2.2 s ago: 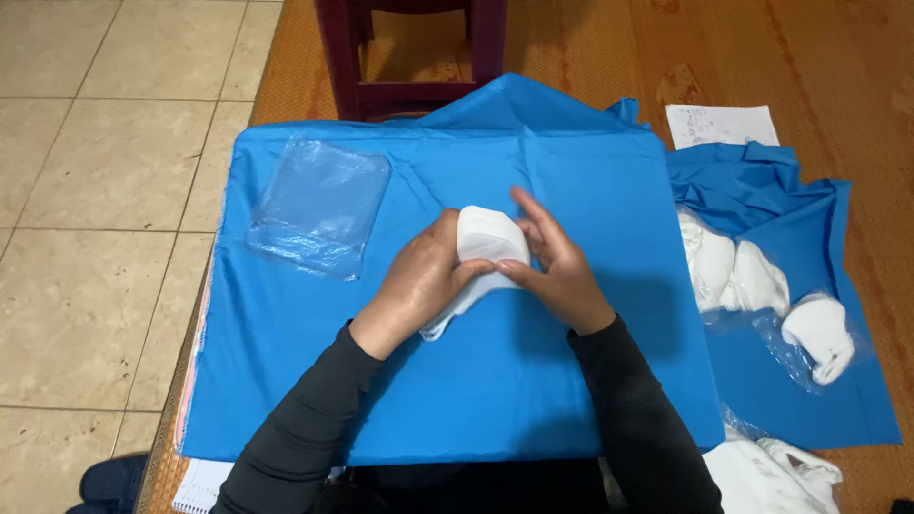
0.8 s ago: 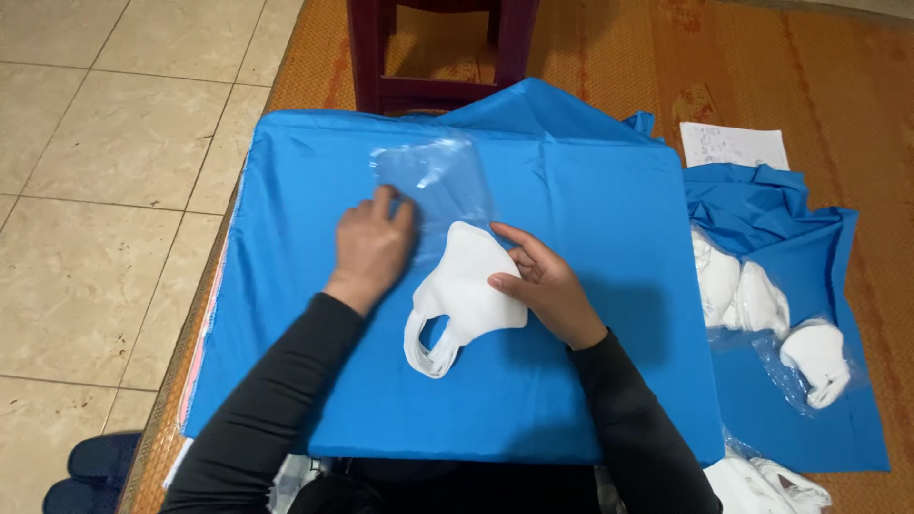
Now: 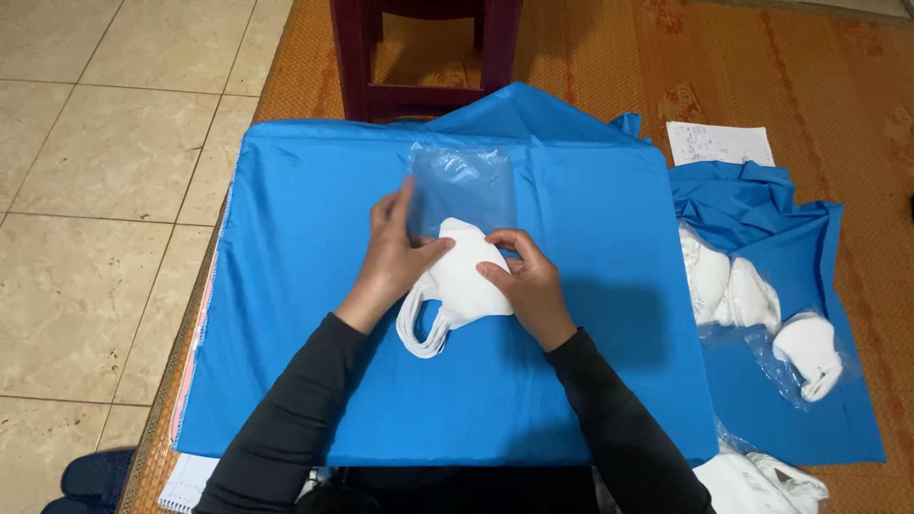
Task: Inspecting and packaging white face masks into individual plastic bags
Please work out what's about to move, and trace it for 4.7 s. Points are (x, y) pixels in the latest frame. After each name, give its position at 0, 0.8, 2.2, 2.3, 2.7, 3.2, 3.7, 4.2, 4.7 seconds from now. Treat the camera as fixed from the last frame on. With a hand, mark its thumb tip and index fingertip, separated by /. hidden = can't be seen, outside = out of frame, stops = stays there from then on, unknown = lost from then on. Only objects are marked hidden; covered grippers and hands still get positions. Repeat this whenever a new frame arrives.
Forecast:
stack of white face masks: (460, 277) (455, 271) (451, 176) (452, 175) (444, 177) (438, 195) (436, 227) (421, 232) (426, 228)
clear plastic bag: (461, 193) (453, 189) (437, 178) (438, 178) (433, 180) (429, 202) (432, 234) (420, 238) (423, 242)
left hand: (451, 242)/(407, 179) (449, 245)/(436, 231) (427, 253)/(436, 195) (428, 255)/(443, 201) (425, 256)/(419, 188) (415, 278)/(423, 208) (381, 182)/(381, 185) (364, 189)/(366, 165) (405, 286)/(413, 232)
right hand: (479, 267)/(490, 239) (474, 332)/(470, 241) (470, 203)/(419, 169) (466, 205)/(419, 170) (465, 211)/(425, 174) (457, 228)/(421, 193) (445, 270)/(420, 233) (453, 275)/(429, 244) (444, 333)/(427, 309)

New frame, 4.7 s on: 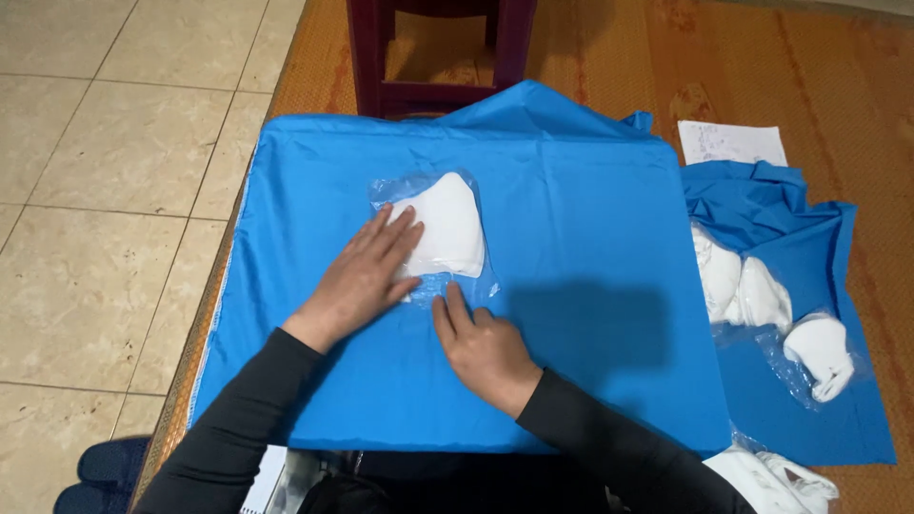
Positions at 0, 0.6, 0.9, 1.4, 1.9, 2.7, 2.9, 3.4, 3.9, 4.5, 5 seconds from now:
stack of white face masks: (440, 228) (440, 228) (440, 228) (444, 224) (454, 226) (452, 227) (452, 227) (452, 224) (454, 226) outside outside
clear plastic bag: (434, 238) (434, 238) (434, 238) (443, 238) (452, 241) (452, 240) (452, 234) (451, 226) (450, 230) outside outside
left hand: (418, 280)/(426, 227) (446, 240)/(462, 217) (420, 278)/(414, 217) (417, 279)/(411, 217) (418, 268)/(412, 265) (428, 334)/(415, 284) (418, 303)/(411, 283) (412, 264)/(399, 245) (435, 261)/(445, 232) (483, 343)/(468, 266) (443, 335)/(437, 278)
right hand: (457, 327)/(439, 303) (467, 331)/(440, 301) (477, 334)/(446, 302) (482, 338)/(448, 306) (490, 346)/(458, 314) (508, 304)/(497, 299) (504, 284)/(502, 281) (499, 257)/(501, 259) (504, 241)/(511, 238) outside outside

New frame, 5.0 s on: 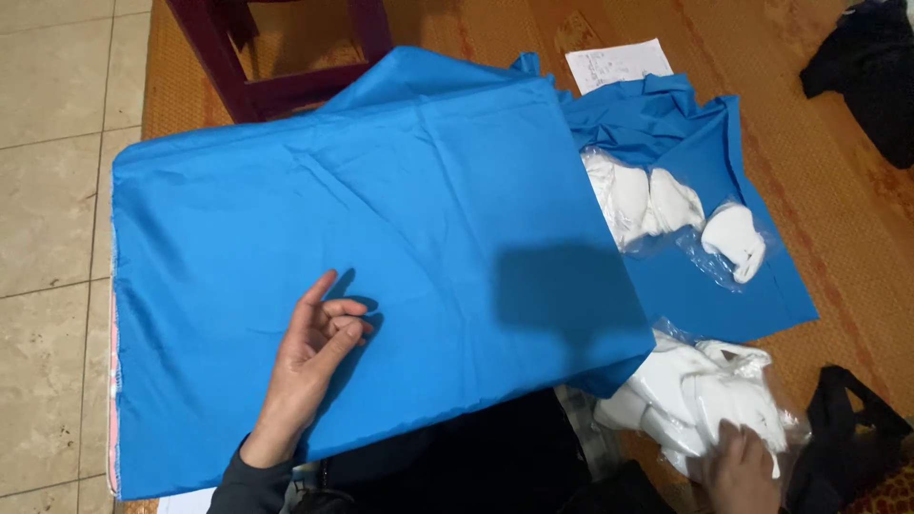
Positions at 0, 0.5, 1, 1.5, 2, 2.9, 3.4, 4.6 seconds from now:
stack of white face masks: (728, 410) (706, 388) (706, 388) (706, 388) (706, 388) hidden hidden hidden
clear plastic bag: (731, 413) (706, 388) (706, 388) (706, 388) (706, 388) hidden hidden hidden
clear plastic bag: hidden hidden hidden hidden (726, 185) (352, 240) (372, 211) (227, 212)
stack of white face masks: hidden hidden hidden hidden (711, 171) (268, 223) (237, 202) (486, 142)
left hand: (351, 327)/(334, 272) (342, 337)/(336, 285) (332, 327)/(328, 288) (321, 329)/(323, 292) (354, 327)/(357, 282) (325, 221)/(308, 183) (296, 162)/(320, 158) (184, 151)/(130, 100)
right hand: (707, 459)/(726, 423) (646, 284)/(654, 266) (585, 278)/(579, 255) (592, 259)/(589, 240) (722, 215)/(749, 177) (443, 290)/(438, 266) (405, 231)/(410, 188) (532, 133)/(541, 108)

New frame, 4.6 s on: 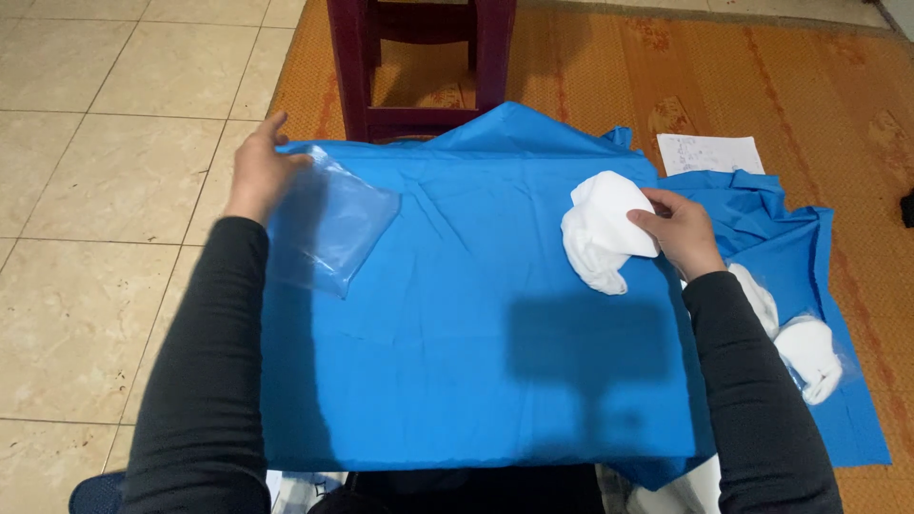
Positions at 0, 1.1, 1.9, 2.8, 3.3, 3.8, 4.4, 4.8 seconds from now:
white face mask: hidden (508, 235) (491, 260) (502, 288) stops
white face mask: hidden hidden hidden (617, 210) (617, 209) (592, 201) (502, 248) (495, 255)
left hand: (309, 161)/(281, 112) (463, 261)/(457, 222) (425, 267)/(436, 255) (440, 259)/(437, 250) (439, 258)/(436, 249) (452, 250)/(449, 218) (444, 259)/(453, 243) (435, 270)/(438, 258)
right hand: (625, 213)/(637, 191) (549, 243)/(549, 221) (535, 261)/(516, 256) (639, 228)/(658, 218) (650, 223)/(661, 211) (628, 222)/(634, 218) (543, 261)/(544, 232) (530, 263)/(521, 243)

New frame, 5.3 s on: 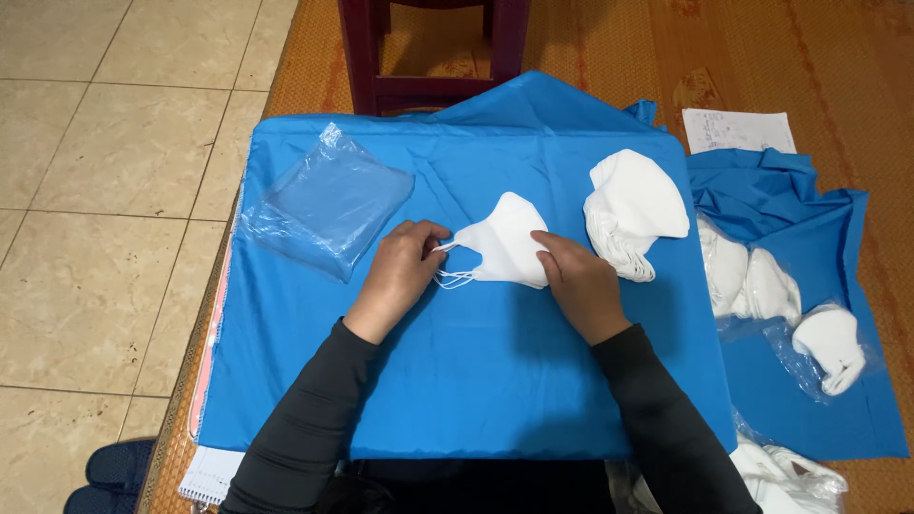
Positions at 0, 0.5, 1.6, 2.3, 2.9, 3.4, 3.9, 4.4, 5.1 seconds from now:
white face mask: (507, 240) (515, 227) (515, 220) (516, 231) (516, 220) (505, 235) stops
left hand: (440, 256)/(447, 236) (452, 235)/(444, 201) (461, 240)/(440, 204) (460, 248)/(450, 243) (433, 217)/(419, 193) (439, 253)/(441, 232) (435, 259)/(439, 247) (430, 248)/(438, 240) (449, 248)/(443, 228)
right hand: (542, 250)/(532, 233) (551, 241)/(543, 218) (558, 239)/(549, 216) (554, 242)/(541, 223) (555, 242)/(544, 220) (542, 242)/(529, 223) (543, 253)/(531, 236) (538, 260)/(527, 243) (677, 214)/(710, 195)

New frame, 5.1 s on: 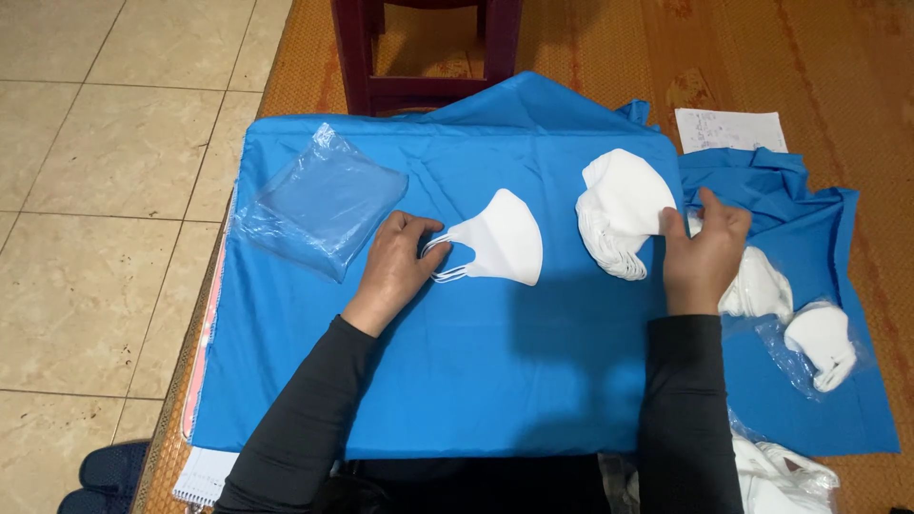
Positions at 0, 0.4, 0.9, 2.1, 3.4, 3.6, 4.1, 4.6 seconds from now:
white face mask: (633, 193) (634, 190) (598, 186) (500, 239) (497, 255) stops
white face mask: hidden hidden hidden (636, 193) (634, 190) (641, 188) (616, 183) (509, 220)
left hand: (445, 247)/(439, 227) (445, 245)/(439, 228) (470, 243)/(454, 199) (436, 252)/(439, 235) (448, 244)/(437, 221) (447, 245)/(438, 222) (457, 236)/(452, 207) (445, 236)/(450, 209)
right hand: (673, 212)/(706, 193) (666, 214)/(681, 207) (628, 217)/(641, 210) (535, 263)/(525, 240) (665, 216)/(677, 214) (678, 217)/(689, 200) (661, 210)/(662, 206) (550, 249)/(565, 202)

